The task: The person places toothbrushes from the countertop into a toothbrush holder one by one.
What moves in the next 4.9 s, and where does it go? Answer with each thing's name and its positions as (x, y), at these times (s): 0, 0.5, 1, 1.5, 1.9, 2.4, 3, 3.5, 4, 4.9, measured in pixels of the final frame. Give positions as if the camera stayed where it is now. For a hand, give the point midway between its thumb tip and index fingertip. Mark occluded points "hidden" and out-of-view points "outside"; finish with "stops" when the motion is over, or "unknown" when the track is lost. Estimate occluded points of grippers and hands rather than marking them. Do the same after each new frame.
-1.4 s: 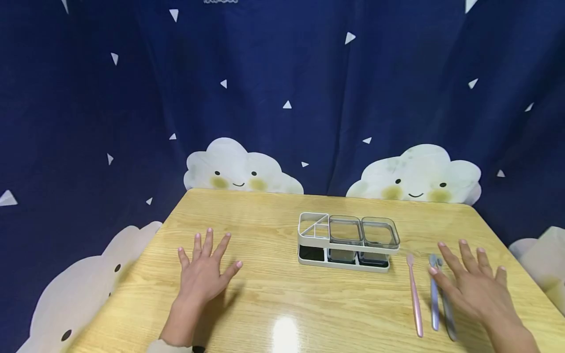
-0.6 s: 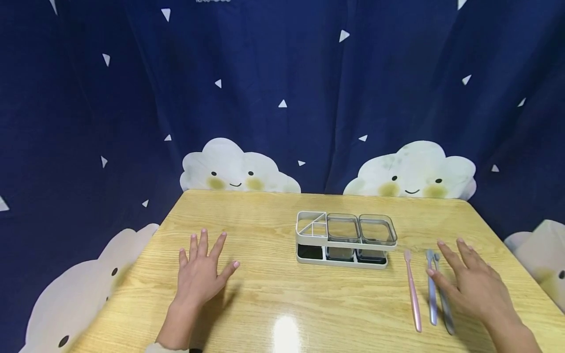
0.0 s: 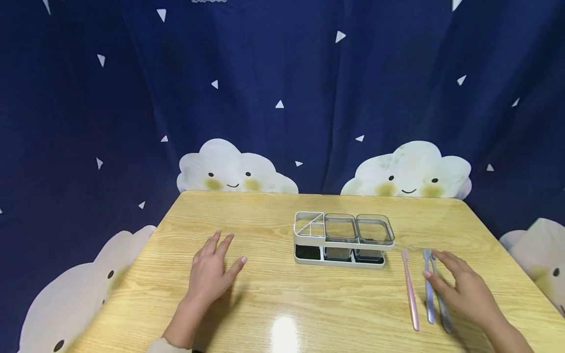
left hand: (241, 247) (256, 242) (268, 241) (280, 236) (286, 233) (295, 225) (303, 222) stops
right hand: (430, 261) (427, 259) (424, 263) (416, 265) (412, 265) (411, 270) (409, 275) (406, 277) (401, 278) (403, 281)

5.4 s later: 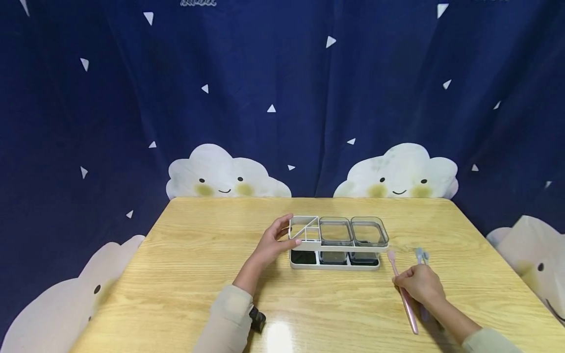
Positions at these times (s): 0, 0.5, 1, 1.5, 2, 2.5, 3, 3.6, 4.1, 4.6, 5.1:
pink toothbrush: (403, 292) (402, 293) (406, 291) (408, 288) (415, 285) (413, 278) (407, 267) (397, 256) (384, 242) (374, 231) (366, 219)
right hand: (400, 284) (401, 286) (402, 280) (405, 274) (408, 268) (404, 260) (400, 248) (392, 239) (383, 229) (375, 220) (368, 209)

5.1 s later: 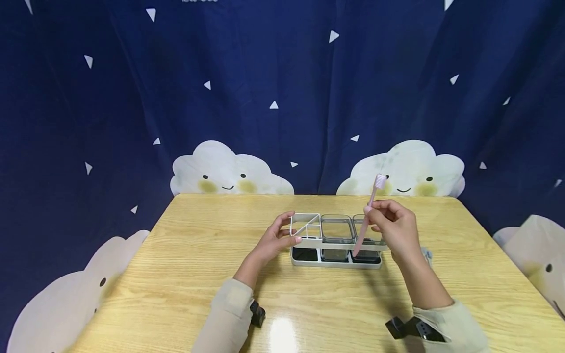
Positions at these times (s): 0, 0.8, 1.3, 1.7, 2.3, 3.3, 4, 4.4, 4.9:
pink toothbrush: (367, 217) (354, 199) (341, 197) (336, 202) (324, 215) (317, 228) (315, 227) (308, 229) (308, 229)
right hand: (370, 207) (357, 192) (346, 189) (339, 195) (326, 208) (319, 221) (322, 217) (330, 216) (345, 219)

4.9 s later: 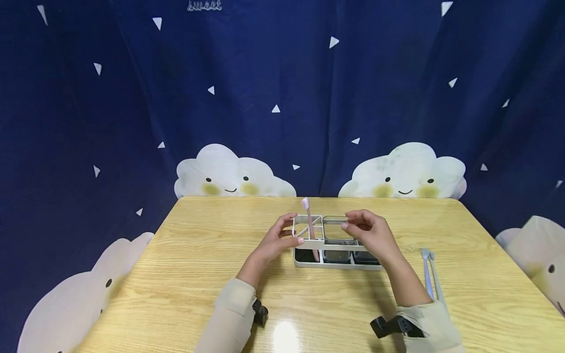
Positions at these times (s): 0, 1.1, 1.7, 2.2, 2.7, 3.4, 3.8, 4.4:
right hand: (346, 220) (397, 236) (417, 246) (432, 253) (440, 261) (444, 264) (443, 267) (438, 272)

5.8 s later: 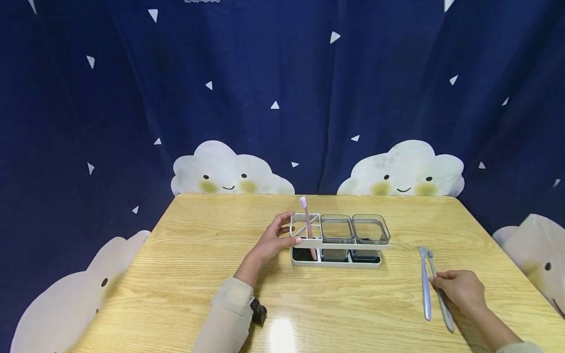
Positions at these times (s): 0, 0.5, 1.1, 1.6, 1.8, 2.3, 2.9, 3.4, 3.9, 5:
gray toothbrush: (440, 290) (444, 292) (446, 293) (448, 286) (449, 284) (443, 275) (429, 266) (417, 254) (405, 246) (372, 218)
right hand: (435, 278) (438, 278) (439, 280) (443, 271) (444, 267) (438, 257) (425, 249) (413, 236) (400, 228) (374, 208)

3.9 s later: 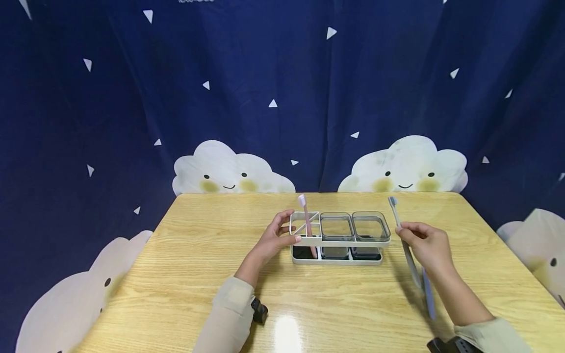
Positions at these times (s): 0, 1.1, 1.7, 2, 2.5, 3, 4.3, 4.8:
gray toothbrush: (405, 243) (370, 216) (354, 204) (348, 201) (338, 199) (326, 207) (318, 220) (318, 222)
right hand: (400, 225) (373, 206) (359, 198) (353, 195) (342, 192) (331, 200) (322, 217) (323, 220)

